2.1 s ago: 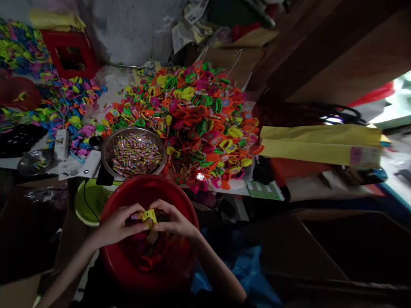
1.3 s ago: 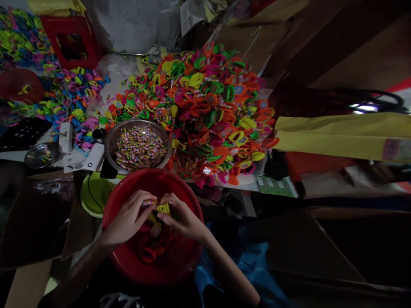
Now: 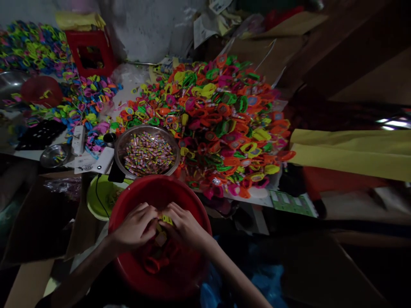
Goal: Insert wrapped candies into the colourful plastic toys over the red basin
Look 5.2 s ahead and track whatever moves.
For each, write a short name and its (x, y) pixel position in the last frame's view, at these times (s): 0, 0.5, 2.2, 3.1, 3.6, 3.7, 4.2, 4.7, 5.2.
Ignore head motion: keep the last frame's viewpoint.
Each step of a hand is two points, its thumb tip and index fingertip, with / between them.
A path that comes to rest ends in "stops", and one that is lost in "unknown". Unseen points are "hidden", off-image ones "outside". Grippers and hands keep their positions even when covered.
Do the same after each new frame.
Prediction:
yellow plastic toy watch: (166, 220) (152, 212) (246, 95) hidden hidden hidden hidden hidden hidden
left hand: (153, 222)/(158, 222) (146, 215)/(147, 208) (140, 213)/(144, 209) (150, 217)/(156, 212) (162, 205)/(163, 201) (157, 178)/(158, 176) (162, 155)/(160, 153) (161, 154)/(161, 149) (161, 156)/(160, 152)
right hand: (161, 223)/(164, 222) (156, 221)/(149, 209) (245, 127)/(249, 105) (191, 211)/(186, 216) (180, 216)/(176, 214) (178, 217)/(174, 215) (171, 218)/(167, 217) stops

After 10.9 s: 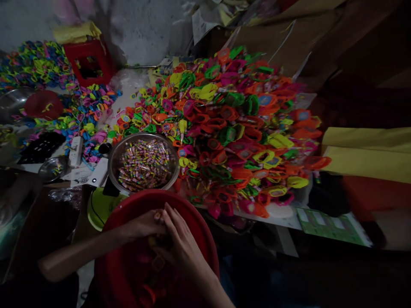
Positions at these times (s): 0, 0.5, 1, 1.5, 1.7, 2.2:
left hand: (172, 232)/(171, 224) (130, 161)/(127, 155) (129, 155)/(130, 148) (135, 149)/(131, 148) (140, 149)/(133, 149) (142, 151)/(136, 149)
right hand: (159, 241)/(162, 212) (165, 241)/(163, 221) (163, 242)/(160, 227) (162, 242)/(159, 228) stops

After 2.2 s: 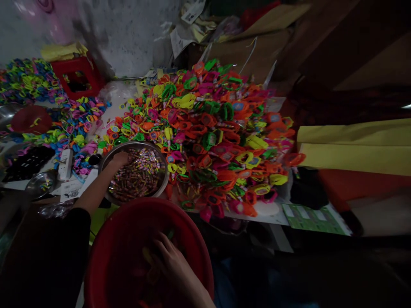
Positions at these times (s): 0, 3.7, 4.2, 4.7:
green plastic toy watch: hidden hidden (165, 235) (171, 254)
right hand: (154, 256)/(150, 241) (168, 242)/(163, 236) (165, 242)/(164, 231) (168, 258)/(165, 251)

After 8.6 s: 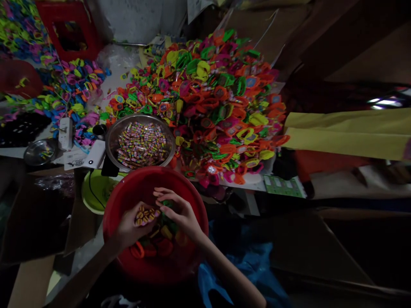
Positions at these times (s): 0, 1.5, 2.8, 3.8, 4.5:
handful of wrapped candies: (146, 216) (139, 219) (125, 211) (132, 211) (134, 214)
green plastic toy watch: (167, 204) (168, 216) hidden hidden hidden
yellow plastic toy watch: hidden hidden hidden (148, 209) (157, 213)
left hand: (155, 220)/(152, 212) (144, 225)/(147, 212) (134, 216)/(131, 205) (144, 219)/(141, 209) (144, 217)/(141, 212)
right hand: (162, 208)/(159, 203) (159, 224)/(155, 210) unknown

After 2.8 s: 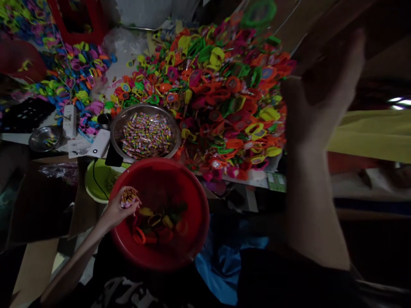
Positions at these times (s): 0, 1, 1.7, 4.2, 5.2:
handful of wrapped candies: (129, 198) (136, 200) (138, 202) hidden (132, 201)
yellow plastic toy watch: hidden (152, 198) (161, 202) hidden hidden
left hand: (138, 203)/(135, 193) (147, 207)/(145, 198) (148, 205)/(145, 201) (144, 221)/(140, 221) (147, 209)/(141, 206)

